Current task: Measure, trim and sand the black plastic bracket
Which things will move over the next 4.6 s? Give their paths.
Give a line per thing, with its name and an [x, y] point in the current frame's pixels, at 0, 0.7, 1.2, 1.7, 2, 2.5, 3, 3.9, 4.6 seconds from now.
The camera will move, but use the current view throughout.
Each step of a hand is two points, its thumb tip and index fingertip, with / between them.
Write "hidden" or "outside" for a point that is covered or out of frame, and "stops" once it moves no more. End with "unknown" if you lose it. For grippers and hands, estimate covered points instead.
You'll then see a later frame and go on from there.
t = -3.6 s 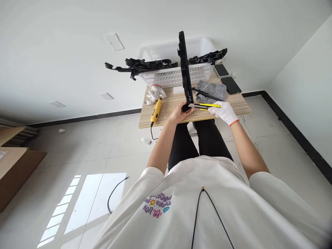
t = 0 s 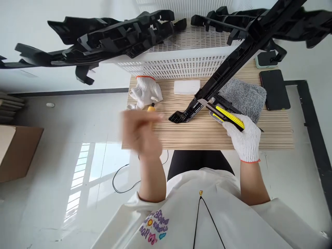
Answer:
long black plastic bracket: [233, 64] [220, 65] [185, 64] [184, 65] [183, 67] [181, 69] stops
yellow and black utility knife: [224, 115] [225, 117] [220, 122] [215, 107] [213, 112] stops
left hand: [169, 114]/[173, 108] [199, 117]/[196, 115] [195, 119]/[190, 115] [193, 118]/[188, 118] [193, 118]/[189, 115] [192, 118]/[188, 116] [191, 118]/[188, 117] [185, 114]/[189, 114] [188, 123]/[187, 117]
right hand: [225, 122]/[229, 116] [224, 124]/[228, 119] [222, 129]/[222, 123] [215, 113]/[216, 106] [212, 116]/[215, 111] stops

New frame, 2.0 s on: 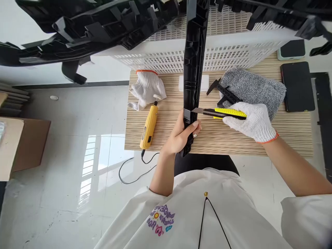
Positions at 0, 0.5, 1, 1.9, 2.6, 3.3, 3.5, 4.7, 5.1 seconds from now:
long black plastic bracket: [193, 64] [190, 66] [191, 65] [193, 66] [192, 68] [194, 69] [198, 70] [194, 70] [195, 71]
left hand: [200, 122]/[196, 117] [199, 121]/[195, 119] [199, 122]/[194, 120] [192, 118]/[196, 116] [194, 127]/[193, 120] [196, 131]/[194, 117] stops

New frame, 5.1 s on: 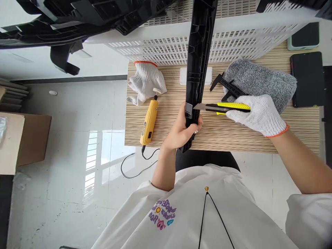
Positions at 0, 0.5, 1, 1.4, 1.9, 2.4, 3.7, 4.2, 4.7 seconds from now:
left hand: [198, 126]/[197, 111] [198, 126]/[197, 109] [197, 126]/[195, 112] [198, 126]/[196, 112] [198, 127]/[196, 108] [198, 128]/[197, 106] [200, 126]/[199, 105] [197, 123]/[194, 102] [198, 124]/[194, 107]

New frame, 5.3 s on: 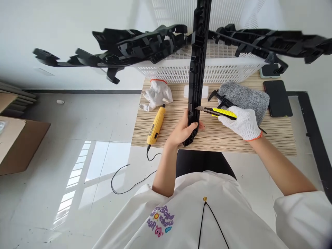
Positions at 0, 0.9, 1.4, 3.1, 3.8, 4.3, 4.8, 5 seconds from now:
long black plastic bracket: [197, 71] [206, 55] [210, 46] [211, 66] [211, 67] [209, 61] [206, 62] [202, 59]
yellow and black utility knife: [218, 113] [221, 99] [221, 97] [236, 103] [224, 113] [229, 109] [228, 109] [225, 115]
left hand: [198, 124]/[198, 113] [200, 114]/[194, 106] [199, 114]/[192, 114] [195, 119]/[190, 120] [202, 121]/[201, 117] [213, 104]/[205, 104] [211, 89]/[199, 90] [208, 84]/[199, 88]
right hand: [218, 116]/[224, 113] [220, 106]/[226, 107] [219, 106]/[224, 104] [230, 112]/[229, 110] [222, 118]/[224, 115] [228, 115]/[229, 112] [228, 115]/[228, 112] [224, 119]/[227, 118]

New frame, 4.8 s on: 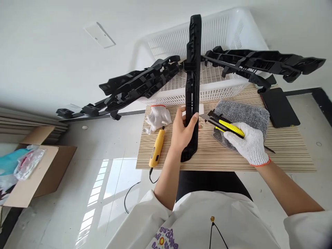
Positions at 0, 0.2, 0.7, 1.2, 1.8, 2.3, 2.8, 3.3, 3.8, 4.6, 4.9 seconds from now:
long black plastic bracket: [192, 89] [189, 87] [188, 91] [187, 86] [192, 84] [197, 82] [193, 87] [183, 100] [181, 104] [191, 132] [191, 136]
yellow and black utility knife: [225, 125] [223, 132] [216, 135] [216, 134] [215, 134] [217, 130] [217, 130] [216, 133] [215, 134] [217, 136] [217, 137]
left hand: [201, 112]/[192, 112] [197, 108]/[191, 110] [195, 108]/[191, 111] [197, 93]/[193, 100] [202, 88]/[198, 102] [191, 91]/[201, 100] [188, 95]/[198, 101] [181, 100]/[188, 103] [183, 85]/[187, 97] [191, 111]/[196, 121] [193, 116]/[199, 123]
right hand: [225, 131]/[226, 127] [221, 137]/[225, 133] [216, 139]/[223, 135] [215, 138]/[222, 135] [214, 139]/[221, 137] [216, 135]/[222, 132] [216, 136]/[223, 132] [215, 138]/[221, 133] [215, 139]/[221, 132] [217, 139]/[222, 133] [216, 141]/[220, 135]

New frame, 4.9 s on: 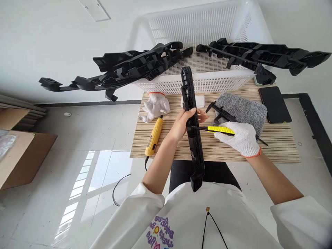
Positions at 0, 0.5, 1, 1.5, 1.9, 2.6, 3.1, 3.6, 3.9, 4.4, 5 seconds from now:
long black plastic bracket: [192, 125] [192, 129] [195, 135] [202, 148] [201, 151] [198, 148] [195, 162] [187, 189] [188, 182] [198, 113] [178, 72]
yellow and black utility knife: [215, 129] [215, 130] [222, 116] [217, 117] [217, 121] [216, 117] [217, 115] [234, 144] [244, 150] [226, 125] [221, 122]
left hand: [197, 104]/[201, 113] [192, 89]/[190, 95] [194, 94]/[203, 100] [205, 123]/[203, 120] [200, 122]/[199, 119] [204, 125]/[200, 121] [202, 182]/[199, 152] [197, 195]/[193, 192] [196, 182]/[195, 185] [212, 133]/[199, 114] [189, 112]/[183, 105]
right hand: [214, 133]/[218, 128] [215, 134]/[218, 128] [220, 121]/[224, 120] [214, 123]/[223, 122] [214, 126]/[222, 123] [216, 122]/[222, 120] [218, 122]/[225, 118] [227, 165]/[243, 143] [241, 165]/[254, 146] [226, 132]/[229, 123] [223, 123]/[221, 122]

